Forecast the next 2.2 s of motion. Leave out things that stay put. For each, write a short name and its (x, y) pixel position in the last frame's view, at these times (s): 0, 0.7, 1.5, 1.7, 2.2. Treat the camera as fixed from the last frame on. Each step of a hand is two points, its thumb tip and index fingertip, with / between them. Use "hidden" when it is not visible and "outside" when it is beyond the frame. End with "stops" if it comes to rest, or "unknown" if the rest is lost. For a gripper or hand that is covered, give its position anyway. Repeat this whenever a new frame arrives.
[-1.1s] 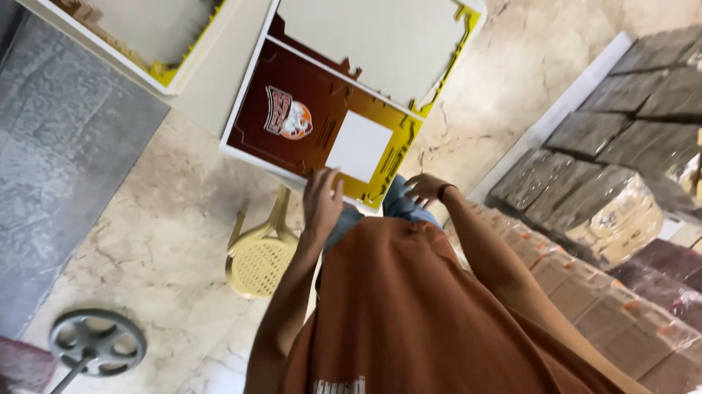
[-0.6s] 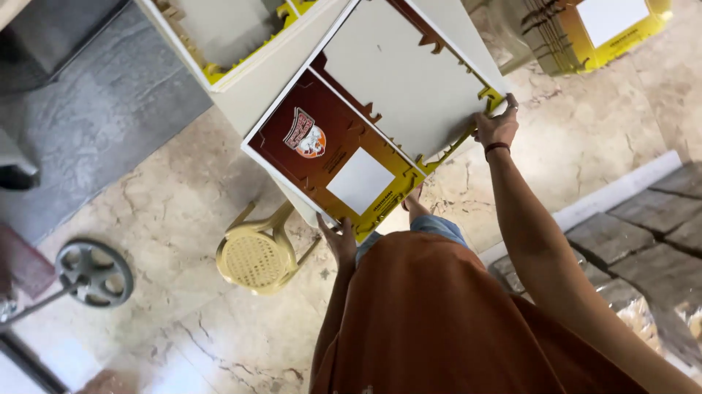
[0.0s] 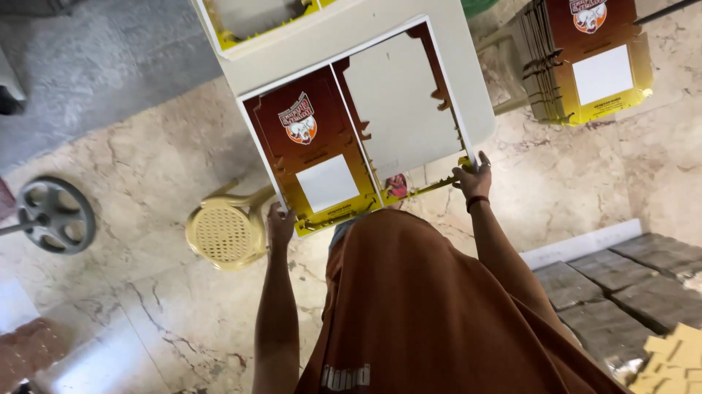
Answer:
white-edged die-cut cardboard frame: (358, 129) (355, 120) (358, 121) (369, 122) (382, 95)
left hand: (294, 208)/(284, 201) (283, 175)/(270, 143) (268, 176)/(272, 151) (289, 173)/(289, 154) (299, 159)/(298, 135)
right hand: (454, 170)/(482, 154) (456, 134)/(478, 107) (479, 70)/(456, 64) (484, 83)/(459, 77) (500, 65)/(479, 53)

